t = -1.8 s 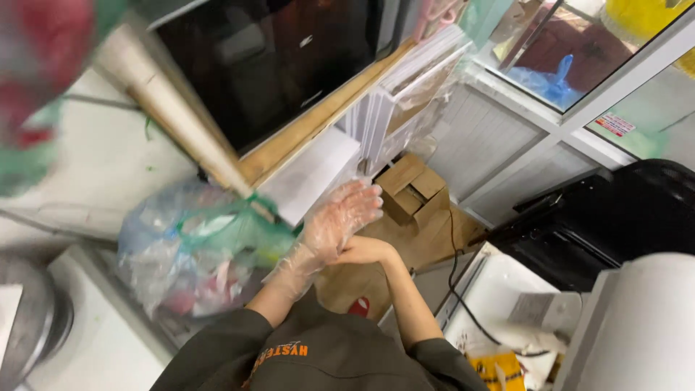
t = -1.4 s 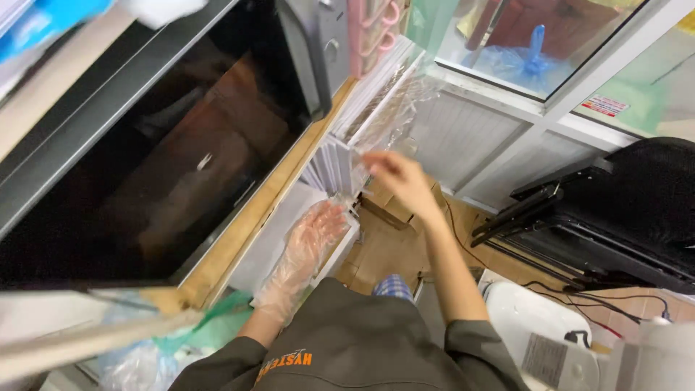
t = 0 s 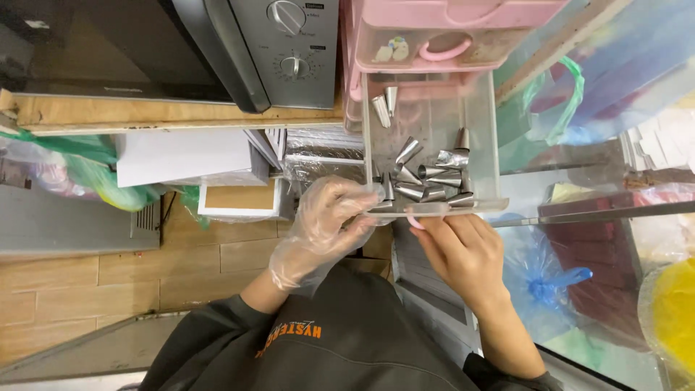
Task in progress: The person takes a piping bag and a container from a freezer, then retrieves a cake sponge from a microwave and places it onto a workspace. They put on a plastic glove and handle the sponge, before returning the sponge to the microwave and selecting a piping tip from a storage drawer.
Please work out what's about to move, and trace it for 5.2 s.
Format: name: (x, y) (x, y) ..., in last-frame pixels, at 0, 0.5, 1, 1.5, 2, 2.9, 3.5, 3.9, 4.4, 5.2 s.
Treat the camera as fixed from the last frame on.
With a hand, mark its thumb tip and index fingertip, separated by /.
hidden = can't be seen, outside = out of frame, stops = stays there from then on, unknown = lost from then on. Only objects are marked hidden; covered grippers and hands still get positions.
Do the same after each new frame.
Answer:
clear drawer with pink handle, holding a few piping tips: (430, 147) (438, 159) (434, 149) (431, 145) (436, 159) (437, 167) (433, 169) stops
large flattened metal piping tip: (463, 140) (463, 140) (463, 140) (463, 140) (463, 140) (463, 140) (463, 140) (463, 140) (463, 140) (452, 129)
left hand: (376, 223)/(374, 200) (377, 228)/(376, 216) (380, 220)/(370, 201) (381, 216)/(369, 200) (378, 227)/(373, 215) (376, 228)/(376, 221) stops
right hand: (416, 229)/(421, 216) (487, 179)/(507, 146) (440, 192)/(430, 172) (459, 148)/(458, 138) (429, 173)/(425, 157) (421, 203)/(396, 192) (463, 186)/(472, 176) (496, 159)/(500, 145) (481, 193)/(487, 153) (476, 161)/(473, 157)

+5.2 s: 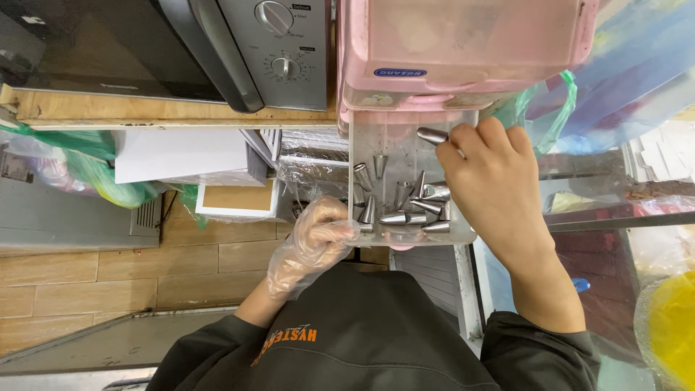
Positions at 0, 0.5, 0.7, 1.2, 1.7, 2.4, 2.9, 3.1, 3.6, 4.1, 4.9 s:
clear drawer with pink handle, holding a few piping tips: (413, 178) (411, 175) (407, 174) (396, 182) (397, 184) (405, 180) (408, 181) (408, 181) (406, 182) (405, 179) (403, 165)
large flattened metal piping tip: (432, 136) (419, 167) (419, 167) (419, 167) (419, 167) (419, 167) (419, 167) (419, 167) (419, 167) (419, 167) hidden
left hand: (355, 233)/(352, 228) (358, 229)/(351, 225) (355, 230)/(349, 224) (350, 236)/(343, 230) (353, 237)/(339, 226) (354, 234)/(337, 223) (355, 233)/(340, 223) (355, 233)/(341, 223) (355, 233)/(340, 222) (355, 232)/(338, 222) (359, 229)/(337, 209)
right hand: (458, 168)/(454, 164) (424, 176)/(417, 170) (410, 173)/(415, 156) (390, 214)/(383, 203) (405, 185)/(385, 172) (443, 187)/(431, 169) (418, 201)/(407, 182) (415, 189)/(403, 173) (407, 185)/(413, 171) (440, 194)/(446, 183) (431, 175)/(412, 153)

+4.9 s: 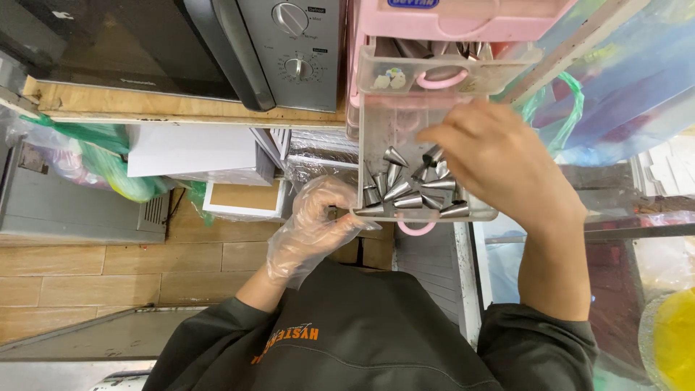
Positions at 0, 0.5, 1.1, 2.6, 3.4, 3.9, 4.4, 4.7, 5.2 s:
clear drawer with pink handle, holding a few piping tips: (421, 160) (424, 179) (434, 146) (411, 40) stops
clear drawer with pink handle, full of piping tips: hidden hidden hidden (387, 83) (391, 103) (397, 131) (398, 106) (393, 84) (406, 92)
small metal piping tip: hidden hidden (524, 118) (492, 34) (451, 102) (424, 87) (459, 170) (474, 207) (365, 226)
left hand: (367, 225)/(346, 204) (362, 230)/(349, 221) (376, 205)/(354, 190) (401, 121)/(392, 98) (413, 139)/(397, 123) (416, 203)/(395, 190) (432, 134)/(411, 128) (426, 109)/(403, 94) (283, 209)/(294, 192)
right hand: (442, 175)/(425, 152) (444, 203)/(433, 187) (480, 119)/(502, 85) (471, 16)/outside (425, 89)/(428, 82) (439, 94)/(444, 82) (474, 188)/(468, 182) (470, 212)/(467, 202) (362, 230)/(349, 220)

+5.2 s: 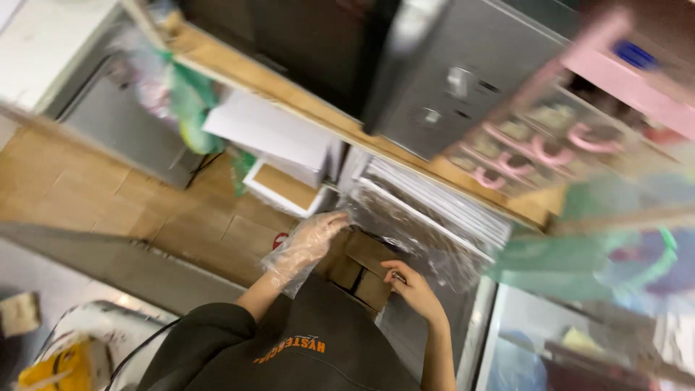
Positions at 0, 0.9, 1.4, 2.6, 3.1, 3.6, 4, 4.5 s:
small metal piping tip: (397, 278) (95, 151) outside outside outside outside outside outside
left hand: (331, 232)/(348, 221) (100, 209)/(105, 208) (44, 162)/(48, 159) outside outside outside outside outside
right hand: (393, 281)/(384, 266) (148, 176)/(141, 170) (63, 145)/(67, 143) outside outside outside outside outside

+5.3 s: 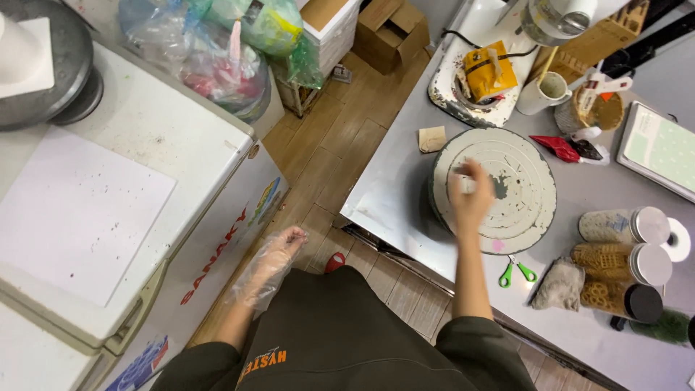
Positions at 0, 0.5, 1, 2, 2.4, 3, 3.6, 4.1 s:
small metal piping tip: (460, 171) (410, 167) stops
white square sheet: (78, 214) (78, 214) (78, 214) (78, 214) (78, 214) (78, 214) (92, 204) (21, 193)
left hand: (304, 242)/(303, 243) (288, 247)/(290, 248) (127, 217)/(156, 171) outside outside (41, 335)/(40, 328) (5, 328)/(22, 318) outside
right hand: (454, 175)/(466, 163) (405, 171)/(413, 155) (220, 315)/(196, 272) (11, 351)/outside (34, 373)/(23, 375) (78, 278)/(64, 271) (150, 191)/(163, 179) (74, 231)/(60, 217)

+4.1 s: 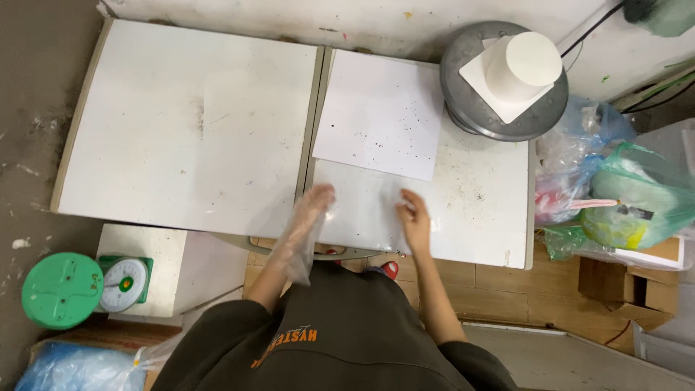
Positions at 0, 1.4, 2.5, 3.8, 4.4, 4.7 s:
left hand: (332, 195)/(331, 188) (551, 389)/(564, 350) outside outside (627, 357)/(648, 353) outside
right hand: (400, 206)/(403, 190) outside outside outside outside (673, 382)/(667, 373)

